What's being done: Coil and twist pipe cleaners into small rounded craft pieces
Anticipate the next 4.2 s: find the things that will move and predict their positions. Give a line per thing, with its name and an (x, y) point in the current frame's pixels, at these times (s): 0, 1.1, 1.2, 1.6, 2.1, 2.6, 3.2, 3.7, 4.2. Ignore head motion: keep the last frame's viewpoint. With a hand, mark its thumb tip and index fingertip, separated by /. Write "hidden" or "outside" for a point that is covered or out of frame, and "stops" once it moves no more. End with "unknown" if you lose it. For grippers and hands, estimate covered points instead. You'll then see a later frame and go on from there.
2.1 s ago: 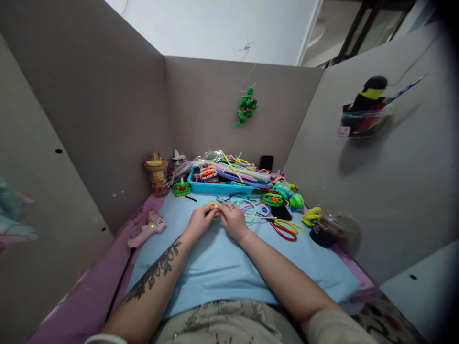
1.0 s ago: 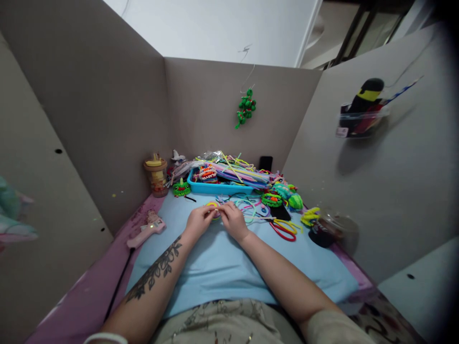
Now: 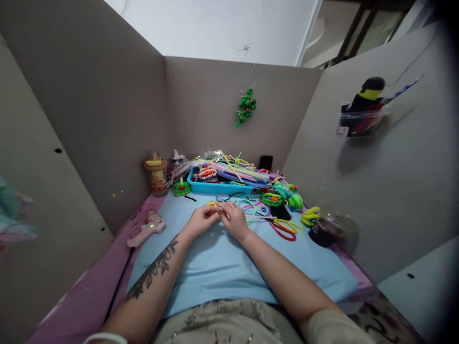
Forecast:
right hand: (222, 212)/(215, 206) (221, 213)/(218, 213) stops

